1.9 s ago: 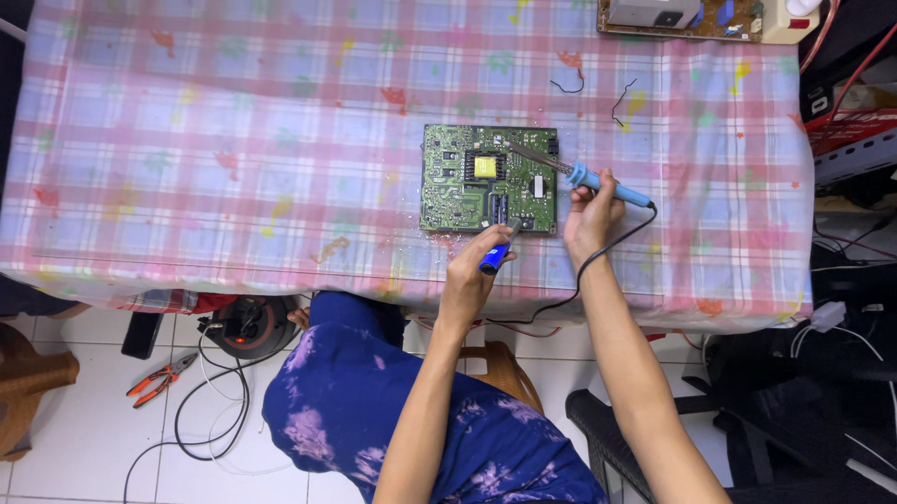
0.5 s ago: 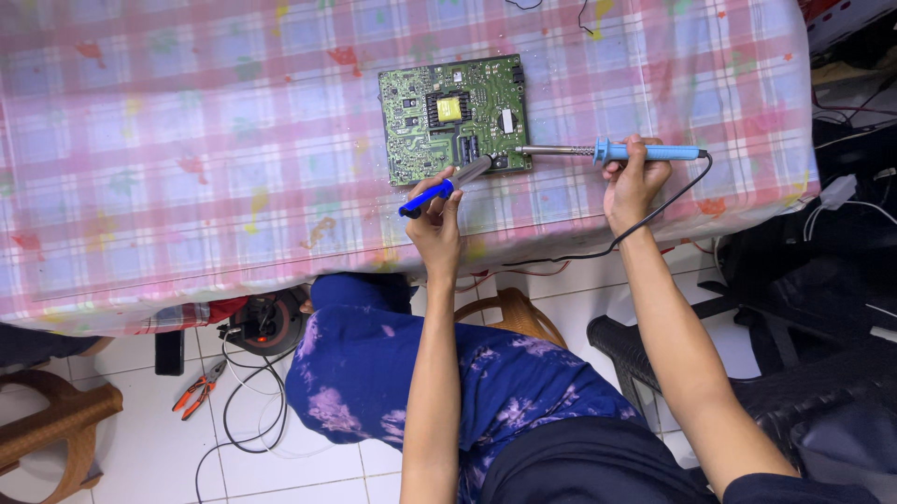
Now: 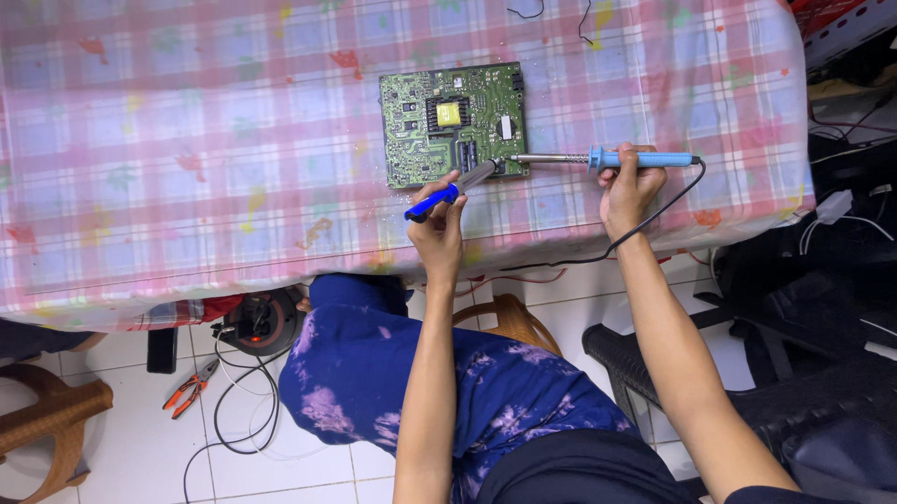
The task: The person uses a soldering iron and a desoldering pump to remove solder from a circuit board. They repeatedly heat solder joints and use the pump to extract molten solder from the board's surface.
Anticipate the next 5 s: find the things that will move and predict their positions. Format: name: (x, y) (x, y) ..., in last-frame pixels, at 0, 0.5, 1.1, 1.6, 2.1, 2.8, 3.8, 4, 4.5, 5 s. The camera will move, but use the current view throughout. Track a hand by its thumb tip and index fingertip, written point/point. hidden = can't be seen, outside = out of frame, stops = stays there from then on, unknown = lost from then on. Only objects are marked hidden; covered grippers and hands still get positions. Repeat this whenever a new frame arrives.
blue and silver desoldering pump: (454, 190) (452, 186) (450, 189) (453, 190) (459, 186) (464, 183) (342, 204) (333, 202) (340, 197) (422, 167)
left hand: (459, 193)/(444, 186) (459, 190)/(444, 181) (459, 191)/(444, 184) (461, 192)/(446, 185) (468, 189)/(455, 182) (475, 189)/(463, 182) (283, 222)/(323, 201) (264, 225)/(323, 215) (308, 197)/(323, 190) (433, 168)/(410, 157)
right hand: (625, 144)/(622, 153) (619, 130)/(621, 138) (619, 129)/(620, 139) (620, 130)/(621, 140) (622, 129)/(623, 140) (627, 129)/(627, 140) (634, 128)/(632, 138) (634, 129)/(632, 138) (624, 129)/(624, 138) (622, 128)/(623, 138)

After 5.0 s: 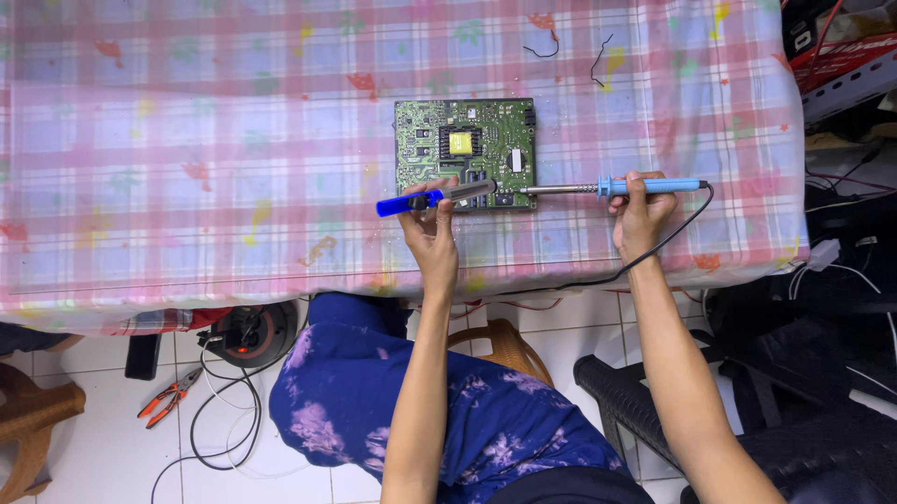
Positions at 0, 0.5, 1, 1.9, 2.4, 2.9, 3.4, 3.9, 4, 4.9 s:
blue and silver desoldering pump: (437, 197) (450, 203) (452, 204) (451, 206) (452, 205) (451, 205) (456, 206) (463, 205) (467, 205) (379, 223)
left hand: (448, 199)/(426, 186) (456, 207)/(437, 194) (457, 207)/(440, 196) (458, 208)/(439, 197) (457, 207)/(438, 198) (458, 207)/(439, 197) (464, 211)/(445, 200) (473, 210)/(453, 198) (478, 210)/(459, 199) (329, 229)/(362, 223)

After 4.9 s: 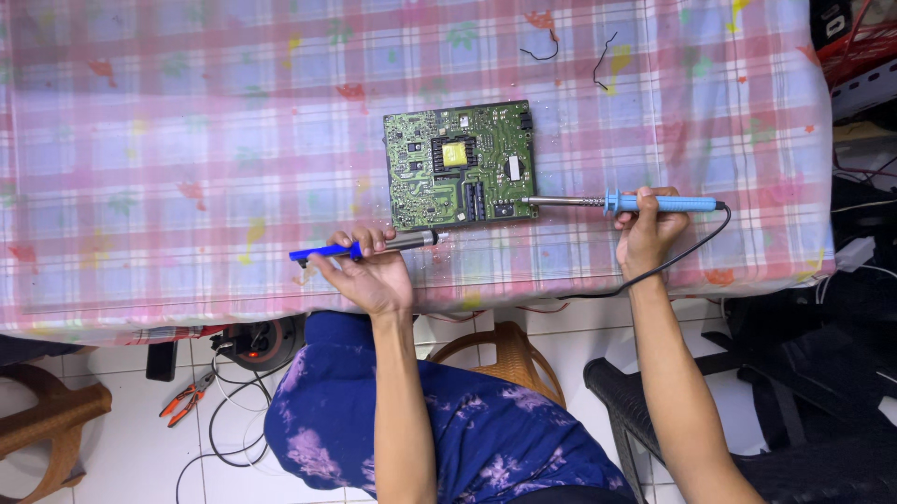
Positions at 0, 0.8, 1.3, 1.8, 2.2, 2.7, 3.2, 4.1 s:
blue and silver desoldering pump: (364, 248) (363, 250) (432, 220) (389, 227) (455, 221) (458, 225) stops
left hand: (312, 257)/(347, 248) (333, 257)/(337, 246) (438, 225)/(416, 213) (381, 218)/(367, 205) (465, 223)/(447, 211) (472, 227)/(455, 216) stops

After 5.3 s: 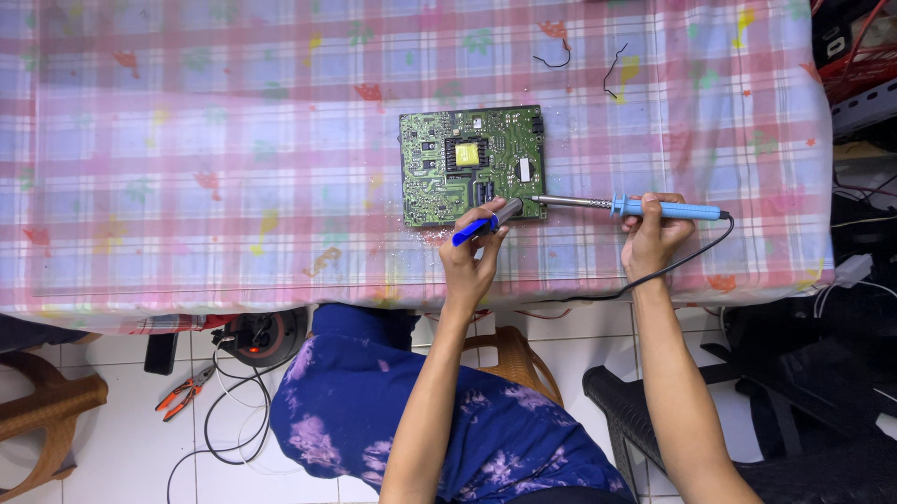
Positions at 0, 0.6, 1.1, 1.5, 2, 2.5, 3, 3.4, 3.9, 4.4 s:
light blue soldering iron: (622, 206) (625, 204) (627, 206) (626, 213) (578, 252) (582, 249) (626, 201) (629, 189) stops
blue and silver desoldering pump: (491, 223) (400, 210) (374, 217) (378, 215) (382, 217) (384, 216) (385, 217) stops
left hand: (506, 226)/(492, 217) (412, 207)/(396, 203) (378, 215)/(359, 212) (384, 213)/(365, 211) (389, 214)/(370, 212) (390, 213)/(371, 211) (390, 215)/(372, 213) stops
right hand: (648, 191)/(648, 200) (653, 193)/(651, 200) (657, 196)/(655, 201) (654, 201)/(651, 210) (580, 261)/(587, 267) (588, 257)/(595, 263) (660, 186)/(653, 199) (658, 169)/(654, 182) (656, 168)/(651, 181) (653, 164)/(643, 180)

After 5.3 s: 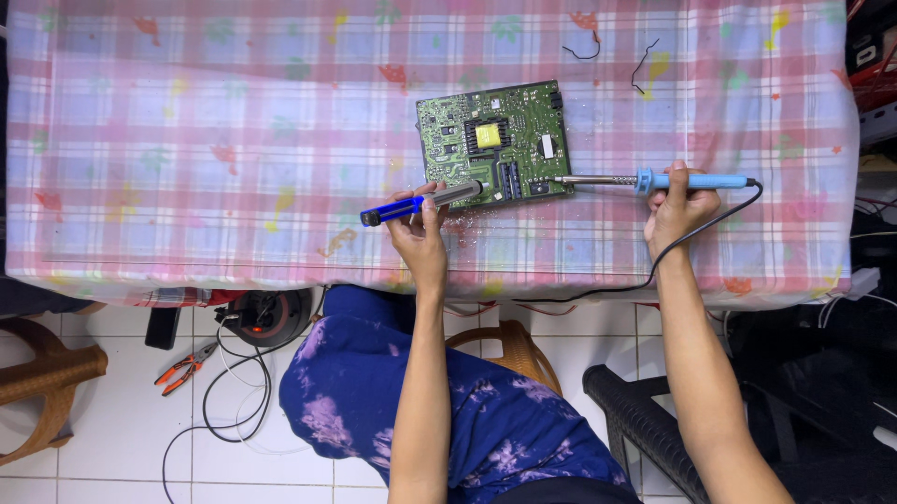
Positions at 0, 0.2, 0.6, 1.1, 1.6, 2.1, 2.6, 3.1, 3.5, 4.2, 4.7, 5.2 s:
light blue soldering iron: (648, 181) (647, 181) (646, 184) (647, 193) (644, 205) stops
blue and silver desoldering pump: (422, 203) (428, 204) (485, 209) (504, 220) (494, 226) (488, 221) (485, 221) (486, 220) (486, 220) (485, 221) (433, 227) (397, 256)
left hand: (430, 199)/(410, 194) (435, 202)/(417, 195) (496, 211)/(479, 201) (523, 224)/(513, 211) (511, 229)/(501, 218) (501, 223)/(490, 211) (498, 223)/(485, 209) (498, 223)/(486, 209) (499, 222)/(486, 208) (497, 221)/(485, 209) (423, 216)/(422, 212) (321, 262)/(384, 265)
right hand: (679, 159)/(668, 175) (678, 162)/(669, 177) (679, 164)/(670, 179) (679, 172)/(671, 187) (674, 184)/(667, 200) (675, 181)/(665, 195) (679, 181)/(669, 194) (681, 181)/(669, 194) (682, 182)/(671, 194) (681, 181)/(667, 194) (677, 183)/(664, 197) (673, 181)/(662, 193)

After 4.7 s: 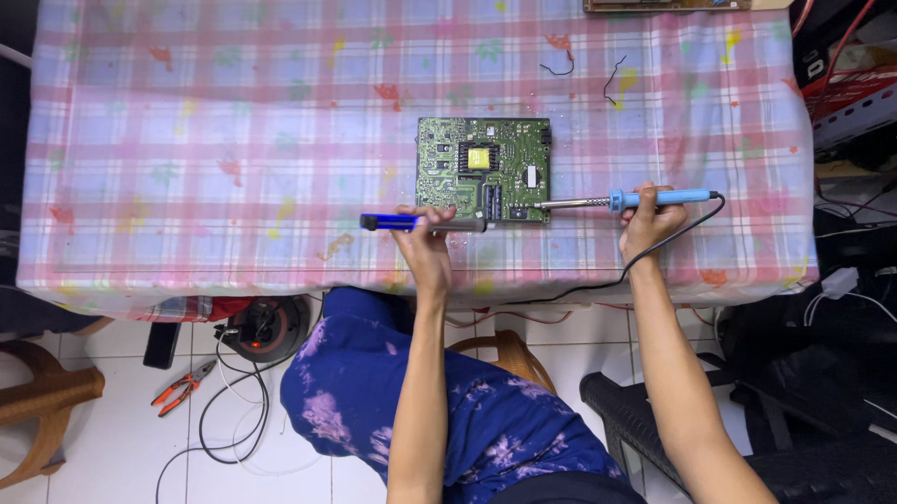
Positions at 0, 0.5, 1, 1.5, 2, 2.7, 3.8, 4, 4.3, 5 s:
light blue soldering iron: (621, 200) (620, 199) (621, 198) (619, 194) (619, 196) (618, 200) (622, 204) (616, 200) (589, 185) (564, 166)
blue and silver desoldering pump: (423, 223) (391, 249) (382, 261) (392, 243) (399, 231) (445, 222) (461, 216) (460, 217) (451, 220) (443, 222)
left hand: (414, 212)/(413, 208) (320, 255)/(378, 257) (350, 260)/(358, 255) (374, 234)/(367, 224) (385, 223)/(379, 227) (450, 219)/(439, 214) (469, 213)/(459, 207) (470, 215)/(459, 208) (460, 217)/(450, 210) (450, 221)/(445, 212)
right hand: (648, 181)/(638, 194) (645, 179)/(636, 191) (646, 179)/(636, 191) (645, 176)/(636, 189) (643, 177)/(635, 190) (644, 182)/(636, 193) (652, 185)/(643, 196) (645, 179)/(638, 194) (603, 160)/(609, 174) (555, 148)/(566, 154)

